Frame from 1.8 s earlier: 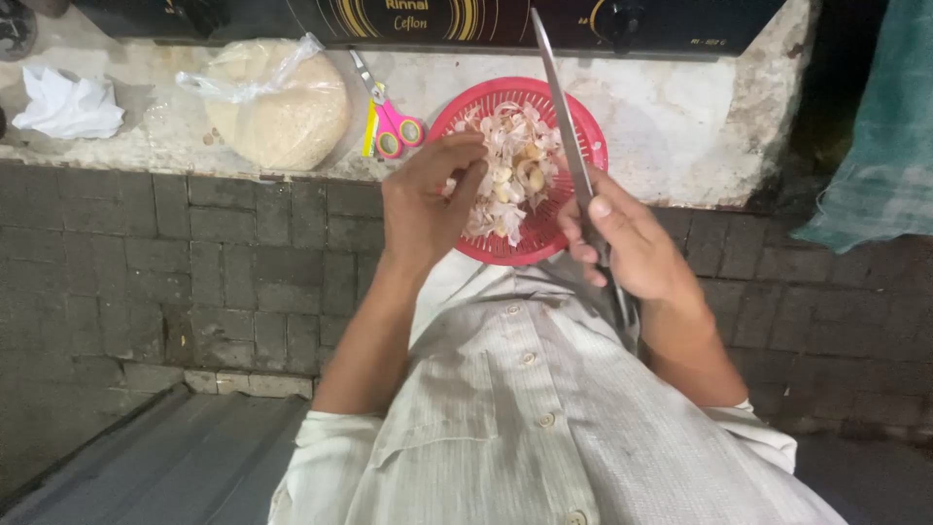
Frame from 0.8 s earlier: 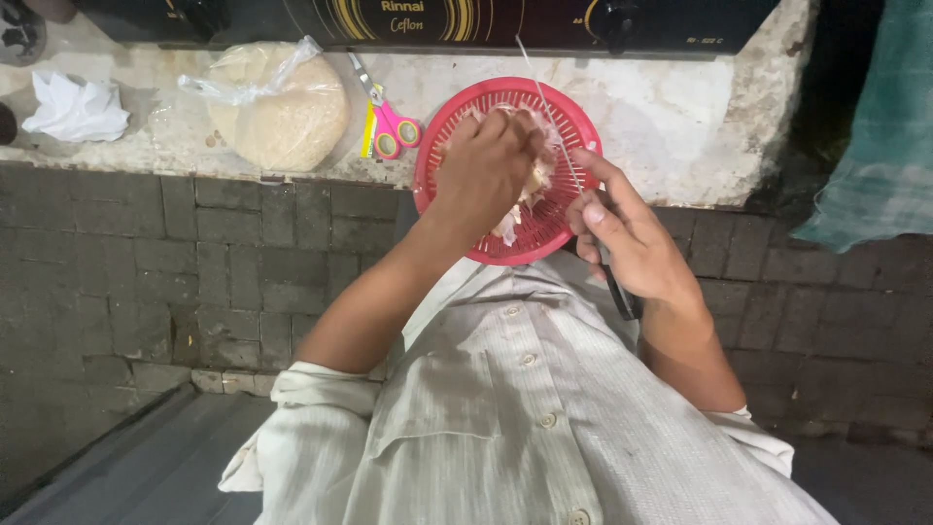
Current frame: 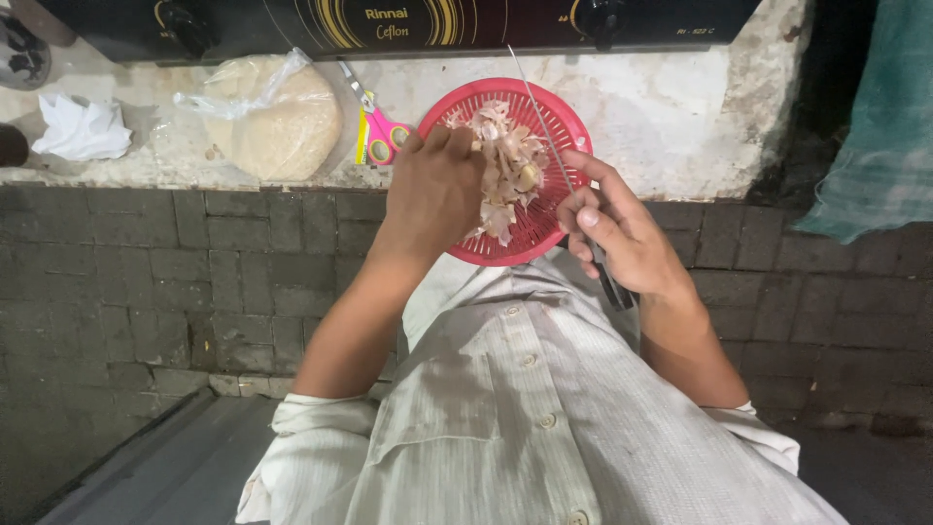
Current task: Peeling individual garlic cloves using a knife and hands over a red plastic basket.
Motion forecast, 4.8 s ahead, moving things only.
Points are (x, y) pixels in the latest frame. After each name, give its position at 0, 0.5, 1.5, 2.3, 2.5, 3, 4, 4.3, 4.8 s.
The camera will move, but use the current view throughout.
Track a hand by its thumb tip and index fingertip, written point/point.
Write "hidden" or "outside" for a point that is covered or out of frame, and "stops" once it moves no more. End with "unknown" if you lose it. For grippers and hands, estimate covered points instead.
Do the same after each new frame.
long kitchen knife with black handle: (564, 176) (565, 176) (560, 177) (544, 190) (551, 184) (533, 190) (536, 182) (545, 175) (557, 162)
small garlic clove: hidden hidden (508, 168) (527, 181) (515, 173) (526, 175) (526, 186) (520, 184) (514, 165)
left hand: (474, 180)/(470, 171) (516, 147)/(510, 156) (513, 182)/(515, 167) (522, 188)/(517, 181) (514, 176)/(505, 157) (516, 180)/(514, 167) (523, 192)/(518, 178) (512, 182)/(507, 168) (505, 171)/(505, 151)
right hand: (586, 210)/(568, 158) (586, 213)/(570, 160) (576, 214)/(562, 158) (561, 221)/(539, 170) (568, 220)/(545, 171) (552, 226)/(536, 173) (560, 221)/(537, 177) (562, 211)/(532, 169) (572, 196)/(537, 161)

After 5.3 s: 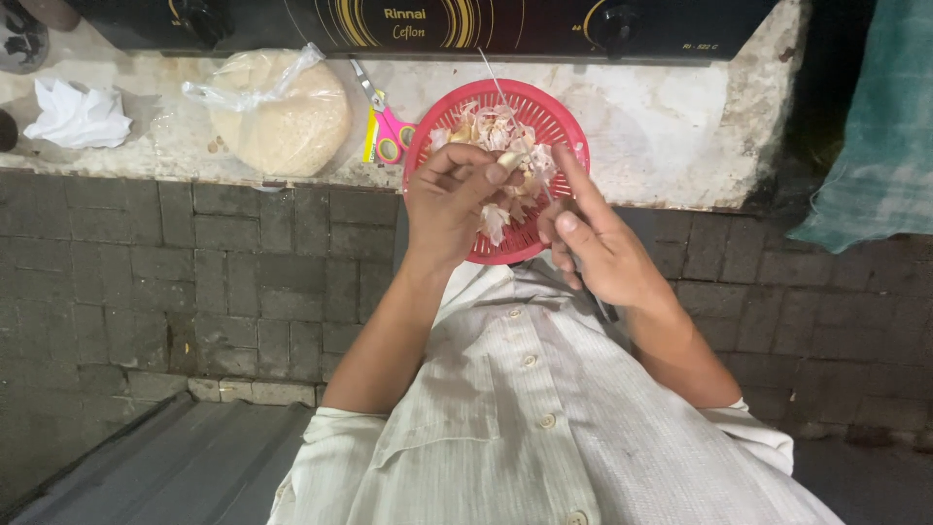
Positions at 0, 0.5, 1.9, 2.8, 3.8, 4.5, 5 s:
long kitchen knife with black handle: (547, 185) (527, 191) (551, 178) (544, 183) (558, 173) (586, 161) (572, 169)
small garlic clove: (507, 162) (512, 171) (514, 176) (524, 178) (509, 164) hidden hidden
left hand: (499, 168)/(490, 160) (516, 187)/(504, 156) (511, 182)/(502, 165) (523, 184)/(514, 168) (506, 171)/(509, 145) (505, 155)/(505, 166) (499, 164)/(499, 168)
right hand: (569, 214)/(560, 154) (556, 226)/(534, 172) (573, 205)/(538, 168) (571, 213)/(535, 174) (577, 202)/(547, 164) (597, 195)/(579, 163) (589, 203)/(575, 170)

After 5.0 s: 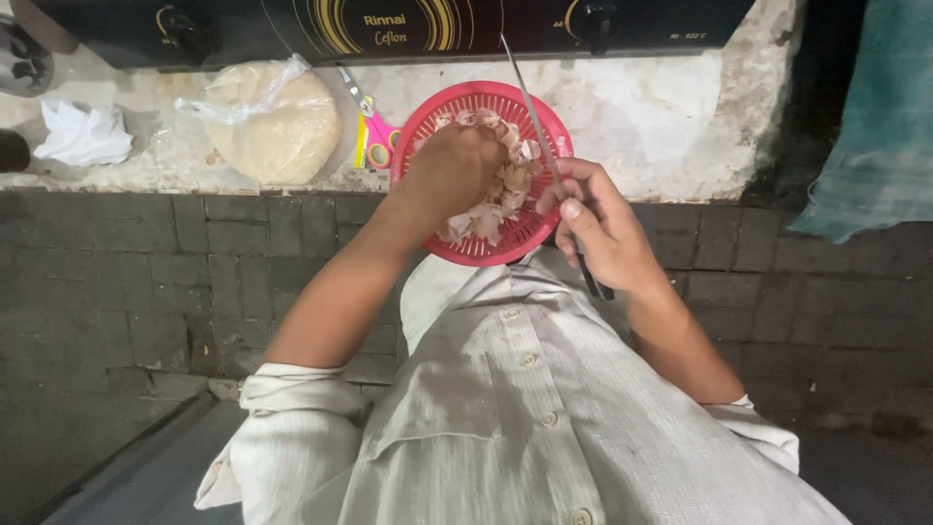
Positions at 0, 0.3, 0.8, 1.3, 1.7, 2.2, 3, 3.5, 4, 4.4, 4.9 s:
long kitchen knife with black handle: (554, 169) (553, 170) (566, 147) (580, 135) (588, 138) (604, 141) (504, 188) (504, 189) (505, 190) stops
plump yellowish garlic clove: hidden (492, 157) (514, 181) (536, 184) (529, 189) (533, 186) (485, 183) (492, 178) (487, 174) (480, 175) (481, 181)
left hand: (489, 164)/(489, 168) (482, 163)/(490, 138) (510, 189)/(498, 168) (494, 194)/(496, 180) (529, 203)/(514, 179) (515, 191)/(525, 170) (496, 192)/(479, 167) (492, 193)/(482, 179) (479, 190)/(487, 185) (476, 189)/(483, 184) (468, 199)/(486, 183)
right hand: (572, 202)/(558, 169) (570, 205)/(555, 171) (539, 199)/(532, 186) (544, 192)/(541, 173) (532, 197)/(540, 173) (553, 188)/(545, 180) (530, 230)/(516, 165) (533, 231)/(515, 172) (529, 226)/(511, 175) (524, 221)/(504, 172) (529, 221)/(508, 167)

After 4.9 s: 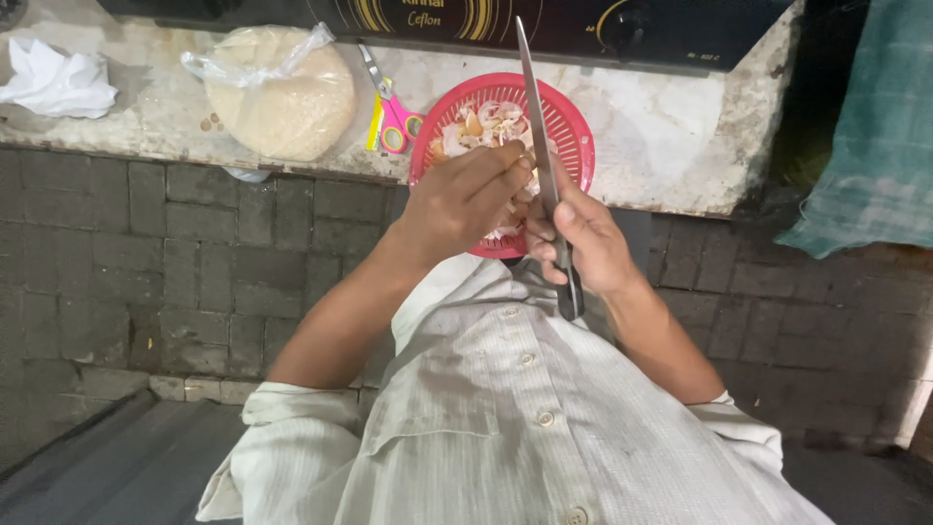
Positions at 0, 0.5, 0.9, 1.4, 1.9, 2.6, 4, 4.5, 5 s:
long kitchen knife with black handle: (547, 172) (547, 173) (554, 157) (546, 152) (562, 151) (556, 170) (541, 172) (553, 159) (542, 176)
plump yellowish garlic clove: (529, 160) (534, 166) (527, 164) (524, 155) (515, 146) (499, 144) (511, 162) stops
left hand: (516, 178)/(533, 164) (531, 184)/(533, 174) (514, 164)/(519, 155) (539, 171)/(520, 139) (499, 145)/(499, 123) (483, 146)/(492, 131) (499, 167)/(502, 145) (502, 164)/(494, 143) (507, 171)/(489, 145)
right hand: (564, 208)/(543, 154) (557, 211)/(542, 158) (573, 194)/(532, 160) (560, 196)/(546, 146) (577, 179)/(557, 137) (572, 199)/(572, 141) (563, 200)/(524, 165) (575, 187)/(540, 145) (563, 216)/(546, 158)

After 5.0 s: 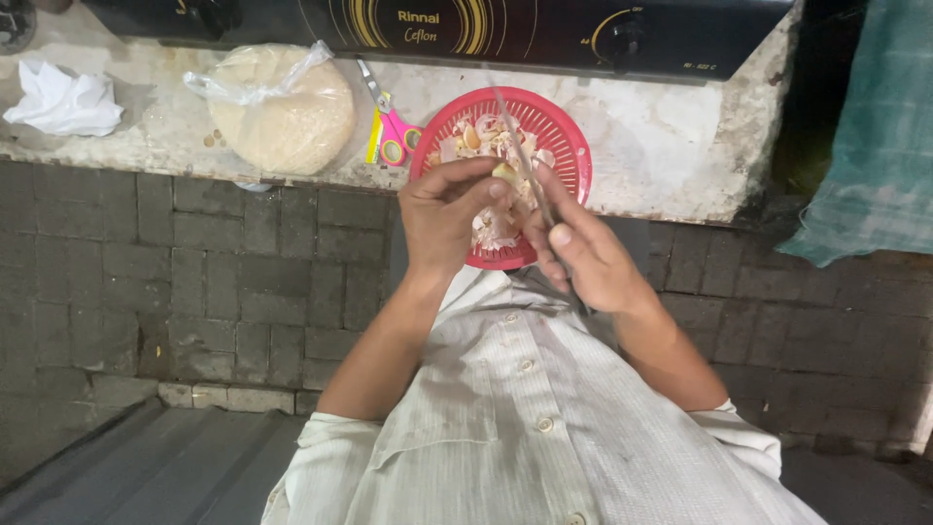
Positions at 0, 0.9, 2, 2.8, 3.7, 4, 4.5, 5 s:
long kitchen knife with black handle: (538, 190) (533, 186) (554, 167) (517, 186) (534, 184) (528, 185) (557, 181) (516, 205)
plump yellowish garlic clove: (504, 172) (513, 184) (500, 169) (504, 177) (503, 171) (499, 168) (481, 156) (506, 175)
left hand: (503, 185)/(485, 159) (506, 187)/(495, 165) (491, 170)/(487, 157) (499, 186)/(486, 170) (493, 176)/(489, 160) (499, 178)/(488, 152) (478, 166)/(470, 142) (495, 186)/(485, 161)
right hand: (559, 229)/(542, 171) (558, 212)/(511, 205) (566, 202)/(551, 151) (551, 225)/(530, 182) (555, 215)/(524, 172) (550, 222)/(524, 178) (575, 211)/(543, 204) (533, 247)/(528, 181)

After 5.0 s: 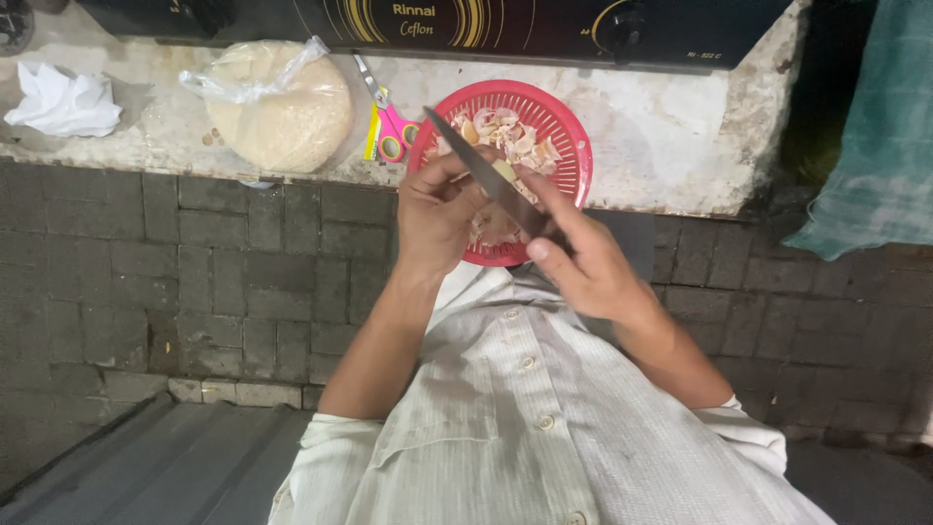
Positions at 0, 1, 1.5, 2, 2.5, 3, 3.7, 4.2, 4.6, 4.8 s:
long kitchen knife with black handle: (513, 201) (505, 201) (557, 171) (561, 167) (569, 175) (558, 162) (567, 154) (577, 149) (577, 162) (571, 167)
left hand: (492, 182)/(482, 156) (490, 185)/(481, 169) (488, 180)/(486, 156) (484, 140)/(486, 120) (489, 251)/(501, 223) (424, 190)/(430, 174) (574, 186)/(600, 158) (546, 210)/(571, 181) (479, 145)/(490, 149) (496, 145)/(495, 151)
right hand: (530, 244)/(525, 176) (531, 240)/(512, 187) (574, 211)/(540, 169) (579, 207)/(566, 176) (576, 201)/(573, 176) (573, 202)/(571, 157) (583, 196)/(573, 139) (586, 197)/(582, 135) (587, 206)/(566, 160) (581, 211)/(581, 143)

